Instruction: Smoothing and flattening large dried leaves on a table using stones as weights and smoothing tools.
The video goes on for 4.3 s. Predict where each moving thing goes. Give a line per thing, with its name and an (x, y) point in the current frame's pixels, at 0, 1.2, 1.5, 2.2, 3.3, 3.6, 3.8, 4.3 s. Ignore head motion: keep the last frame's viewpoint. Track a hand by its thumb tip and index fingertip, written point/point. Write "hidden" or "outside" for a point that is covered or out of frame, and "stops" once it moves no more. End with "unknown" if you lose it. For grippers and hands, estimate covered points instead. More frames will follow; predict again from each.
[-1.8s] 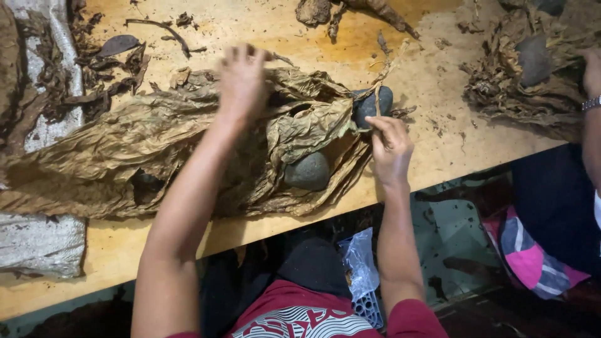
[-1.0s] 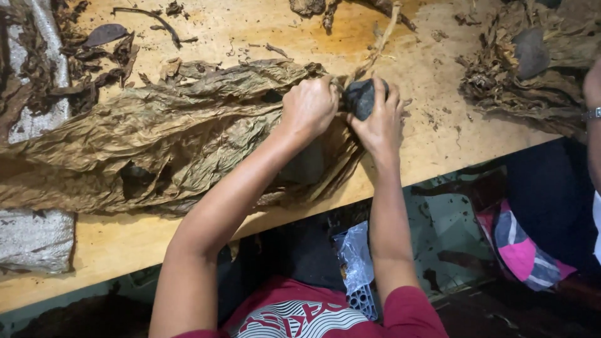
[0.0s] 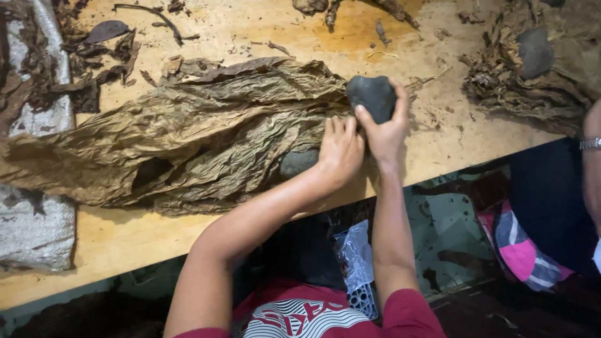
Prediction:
large dried leaf: (202, 131) (203, 143) (202, 146) (203, 148) (189, 148) (194, 150) (204, 147) (212, 143)
triangular dark stone: (372, 98) (356, 100) stops
round gray-green stone: (299, 162) (299, 162) hidden hidden (305, 171) (361, 170) (375, 175) (296, 177)
left hand: (360, 142)/(356, 136) (272, 174)/(281, 165) (294, 197)/(294, 188) (331, 204)/(320, 180) (294, 127)/(294, 123) (310, 172)/(308, 166) (317, 211)/(320, 194) (321, 238)/(322, 220)
right hand: (357, 110)/(390, 80) (334, 162)/(330, 158) (336, 169)/(333, 164) (349, 183)/(341, 183) (291, 187)/(314, 145) (344, 191)/(382, 151) (354, 195)/(401, 161) (284, 193)/(302, 154)

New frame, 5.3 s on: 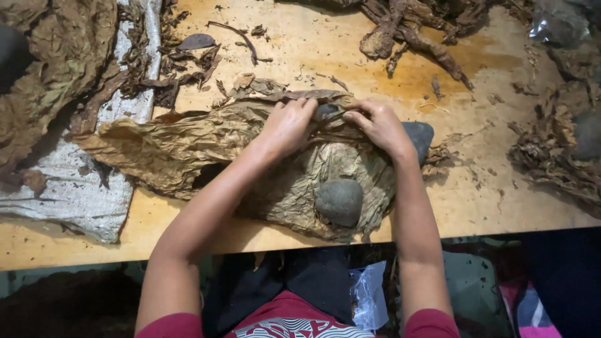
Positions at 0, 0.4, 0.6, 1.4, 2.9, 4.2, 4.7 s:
large dried leaf: (263, 164) (249, 162) (248, 159) (277, 157) (285, 161) (270, 159) (264, 157)
small black stone: (327, 113) (327, 113) (329, 117) (407, 69) (400, 88) (343, 105) (343, 105)
left hand: (310, 128)/(311, 116) (313, 151)/(317, 138) (312, 153)/(317, 139) (325, 73)/(332, 80) (357, 85)/(350, 88) (311, 73)/(302, 70) (274, 81)/(270, 81)
right hand: (348, 118)/(347, 110) (337, 112)/(338, 103) (332, 133)/(330, 106) (385, 92)/(414, 63) (382, 109)/(408, 79) (306, 141)/(307, 134) (289, 154)/(283, 123)

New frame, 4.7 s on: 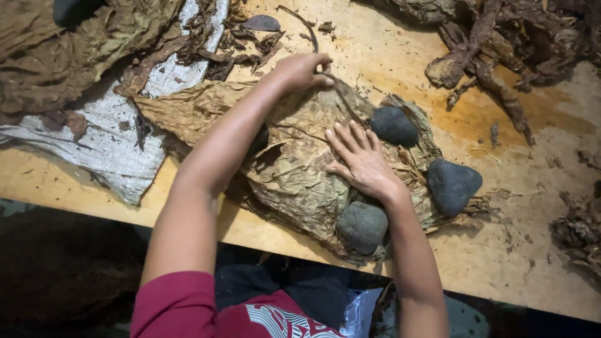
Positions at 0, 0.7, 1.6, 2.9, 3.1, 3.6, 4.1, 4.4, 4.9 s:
large dried leaf: (300, 160) (302, 155) (319, 167) (329, 157) (334, 158) (333, 148) (317, 152) (320, 151) (313, 151)
left hand: (332, 86)/(328, 84) (327, 59)/(326, 45) (240, 125)/(248, 104) (283, 88)/(250, 101) (291, 86)/(286, 87) (277, 49)/(262, 50) (225, 63)/(212, 69) (230, 54)/(207, 60) (131, 11)/(134, 33)
right hand: (327, 165)/(328, 130) (325, 171)/(322, 137) (270, 172)/(300, 132) (267, 169)/(285, 133) (267, 170)/(284, 134) (267, 168)/(287, 132) (268, 172)/(288, 130) stops

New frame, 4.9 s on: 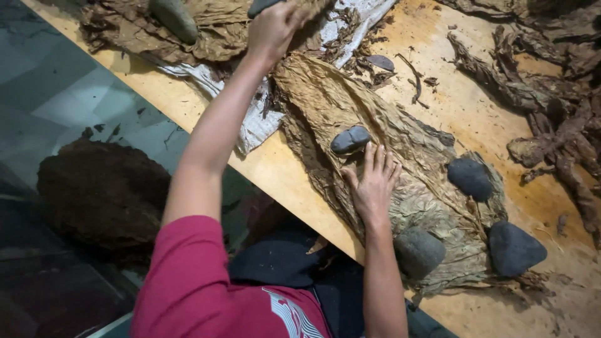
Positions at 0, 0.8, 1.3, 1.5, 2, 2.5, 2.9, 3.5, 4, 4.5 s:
large dried leaf: (390, 164) (396, 182) (403, 182) (400, 180) (400, 179) (383, 170) (387, 172) (390, 168) (383, 172) (382, 176)
blocky dark stone: (350, 140) (350, 140) (350, 140) (337, 128) (336, 126) (243, 83) (236, 87) stops
left hand: (309, 16)/(295, 32) (375, 65)/(372, 60) (330, 109)/(330, 99) (340, 149)/(338, 132) (346, 150)/(340, 109) (262, 96)/(240, 71) (351, 78)/(338, 71) (371, 90)/(352, 83) (326, 83)/(301, 75) (311, 72)/(299, 71)
right hand: (345, 166)/(372, 143) (343, 183)/(381, 141) (378, 173)/(394, 142) (379, 169)/(392, 139) (376, 173)/(383, 143) (325, 176)/(320, 154) (332, 172)/(339, 149) (326, 169)/(344, 142) (331, 161)/(362, 133) (315, 158)/(338, 130)

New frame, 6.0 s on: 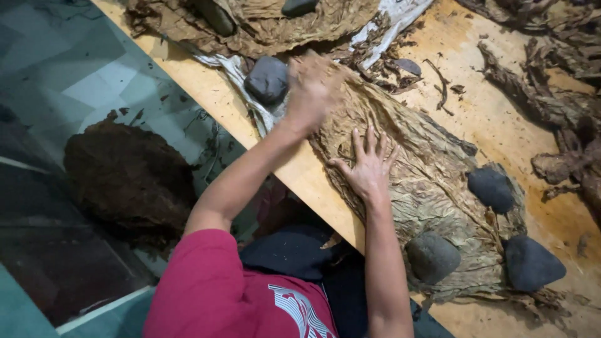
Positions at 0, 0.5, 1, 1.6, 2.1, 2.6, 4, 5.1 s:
blocky dark stone: (267, 80) (281, 75) (356, 86) (344, 95) stops
left hand: (342, 105)/(344, 74) (295, 94)/(287, 46) (357, 105)/(367, 69) (398, 130)/(403, 124) (439, 176)/(444, 153) (454, 182)/(468, 166) (338, 186)/(339, 174) (354, 203)/(346, 186)
right hand: (328, 162)/(354, 132) (331, 158)/(355, 128) (331, 158)/(356, 127) (347, 168)/(366, 149) (357, 197)/(382, 182) (383, 217)/(393, 202) (469, 287)/(478, 286) (362, 232)/(378, 226)

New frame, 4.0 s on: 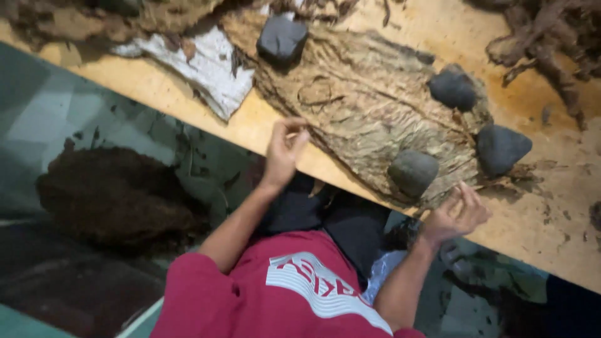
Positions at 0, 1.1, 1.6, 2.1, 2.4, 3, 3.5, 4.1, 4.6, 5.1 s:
left hand: (307, 136)/(304, 124) (328, 147)/(316, 134) (297, 111)/(273, 88) (341, 160)/(343, 152) (343, 169)/(343, 156) (337, 178)/(337, 162) (330, 173)/(330, 159) (320, 168)/(322, 156) (319, 169)/(322, 157) (374, 152)/(377, 122)
right hand: (452, 186)/(459, 183) (343, 171)/(354, 161) (357, 175)/(347, 168) (358, 183)/(351, 177) (353, 195)/(352, 185) (378, 200)/(372, 202) (380, 211)/(378, 210) (388, 220)/(384, 221) (397, 223)/(392, 228) (346, 189)/(358, 175)

